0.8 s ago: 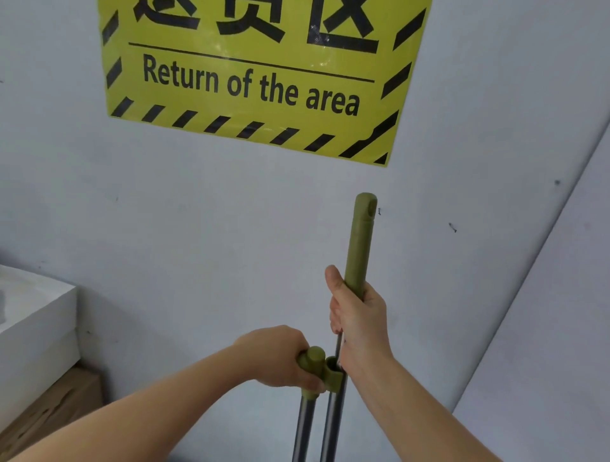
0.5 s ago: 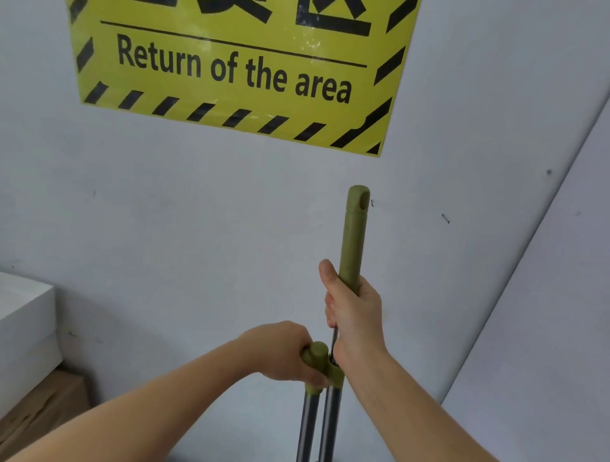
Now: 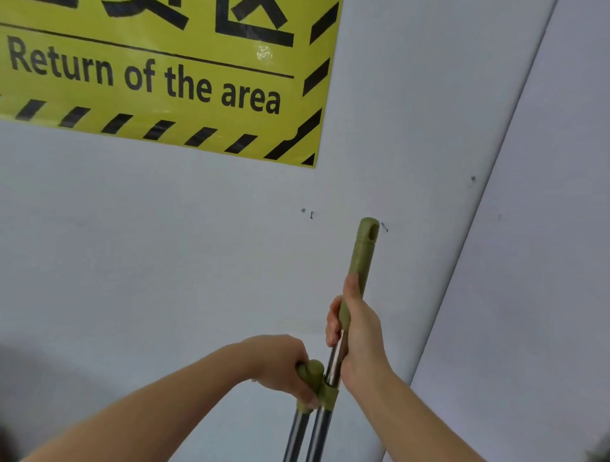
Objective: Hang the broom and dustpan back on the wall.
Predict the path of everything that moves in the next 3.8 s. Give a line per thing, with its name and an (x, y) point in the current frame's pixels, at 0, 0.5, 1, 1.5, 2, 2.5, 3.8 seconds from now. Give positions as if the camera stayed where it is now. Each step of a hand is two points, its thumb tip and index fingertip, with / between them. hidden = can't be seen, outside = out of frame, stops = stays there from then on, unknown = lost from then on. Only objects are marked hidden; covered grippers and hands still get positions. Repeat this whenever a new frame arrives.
broom with long green-tipped metal handle: (344, 329) (381, 310) (384, 296) (381, 292) (378, 291) (373, 289) (367, 295)
dustpan with short green-grip metal handle: (303, 410) (340, 377) (353, 355) (351, 349) (350, 346) (345, 343) (339, 346)
left hand: (318, 405)/(293, 389) (354, 376)/(335, 358) (363, 361)/(350, 345) (360, 351)/(351, 340) (359, 347)/(348, 335) (353, 343)/(343, 330) (352, 336)/(343, 319)
right hand: (346, 275)/(331, 308) (399, 262)/(371, 295) (396, 257)/(375, 287) (391, 254)/(372, 281) (387, 252)/(371, 279) (381, 251)/(366, 277) (379, 253)/(359, 273)

